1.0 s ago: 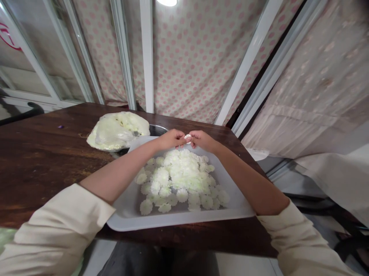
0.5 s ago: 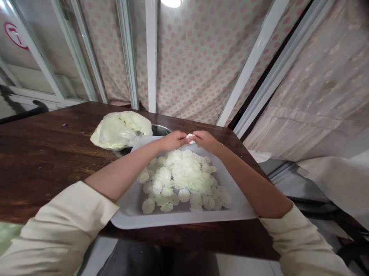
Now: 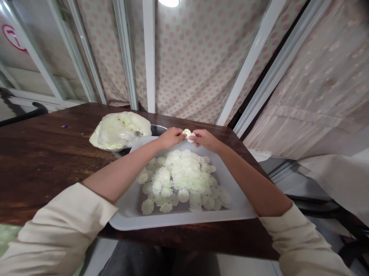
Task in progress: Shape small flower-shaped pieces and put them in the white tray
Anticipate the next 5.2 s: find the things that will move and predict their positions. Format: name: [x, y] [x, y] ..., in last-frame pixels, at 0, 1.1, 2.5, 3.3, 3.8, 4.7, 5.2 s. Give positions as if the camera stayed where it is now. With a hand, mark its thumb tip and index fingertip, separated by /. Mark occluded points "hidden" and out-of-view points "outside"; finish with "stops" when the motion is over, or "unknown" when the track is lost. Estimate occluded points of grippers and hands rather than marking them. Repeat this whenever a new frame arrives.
left hand: [186, 135]/[181, 141] [188, 139]/[179, 144] [189, 138]/[181, 145] [192, 144]/[181, 147] [190, 147]/[182, 149] [190, 140]/[188, 141] [186, 137]/[182, 139]
right hand: [189, 138]/[193, 142] [188, 135]/[184, 134] [187, 136]/[189, 139] [193, 133]/[196, 137] [191, 134]/[197, 139] [186, 137]/[200, 141] [190, 132]/[192, 140]

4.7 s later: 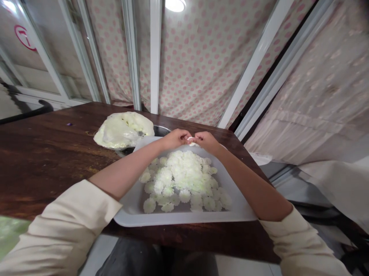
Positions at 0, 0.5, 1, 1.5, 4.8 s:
left hand: [192, 142]/[190, 142] [188, 139]/[184, 141] [188, 142]/[183, 142] [191, 144]/[186, 136] [215, 150]/[214, 160]
right hand: [188, 139]/[201, 143] [192, 134]/[194, 142] [189, 143]/[190, 145] [192, 142]/[192, 145] unknown

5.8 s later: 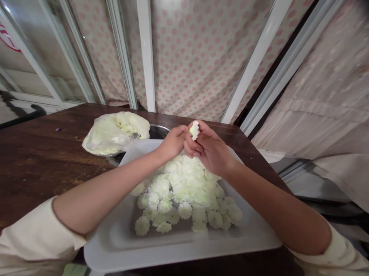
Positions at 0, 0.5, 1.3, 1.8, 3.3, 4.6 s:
small stack of white flower-shaped pieces: [194, 130] [189, 134] [186, 142] [187, 145] [190, 142] [187, 142]
left hand: [193, 130]/[193, 140] [195, 134]/[187, 142] [188, 137]/[182, 147] [186, 142]/[182, 149] [194, 145]/[190, 148] [193, 144]/[189, 146]
right hand: [191, 130]/[196, 137] [190, 132]/[194, 139] [185, 138]/[190, 146] [184, 143]/[192, 151] [187, 136]/[195, 141] [186, 139]/[194, 144]

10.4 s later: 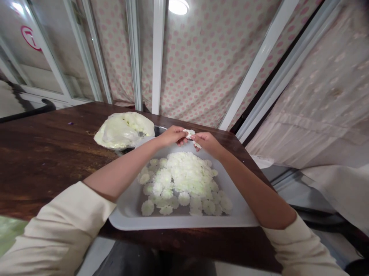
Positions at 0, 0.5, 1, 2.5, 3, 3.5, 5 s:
small stack of white flower-shaped pieces: [189, 134] [191, 139] [190, 140] [189, 145] [189, 144] [192, 145] [191, 141]
left hand: [188, 135]/[187, 139] [191, 140]/[188, 147] [192, 145]/[186, 149] [189, 152]/[178, 148] [192, 150]/[178, 146] [195, 138]/[189, 151] [193, 138]/[187, 142]
right hand: [189, 135]/[194, 146] [192, 135]/[196, 141] [187, 141]/[191, 145] [186, 140]/[189, 153] [188, 146]/[191, 149] [190, 141]/[192, 149] [188, 138]/[193, 144]

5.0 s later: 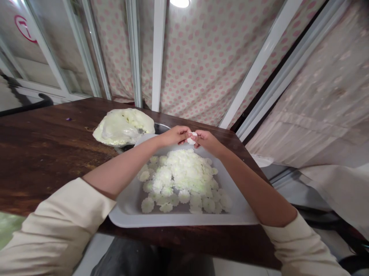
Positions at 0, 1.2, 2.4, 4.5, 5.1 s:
white plastic tray: [184, 183] [184, 183] [184, 183] [181, 193] [177, 195]
left hand: [194, 135]/[189, 140] [195, 132]/[187, 142] [194, 150]/[185, 150] [188, 188]/[191, 186] [203, 176]/[197, 175]
right hand: [190, 136]/[195, 142] [190, 137]/[196, 146] [189, 150]/[193, 151] [191, 146]/[196, 149] [188, 146]/[191, 146]

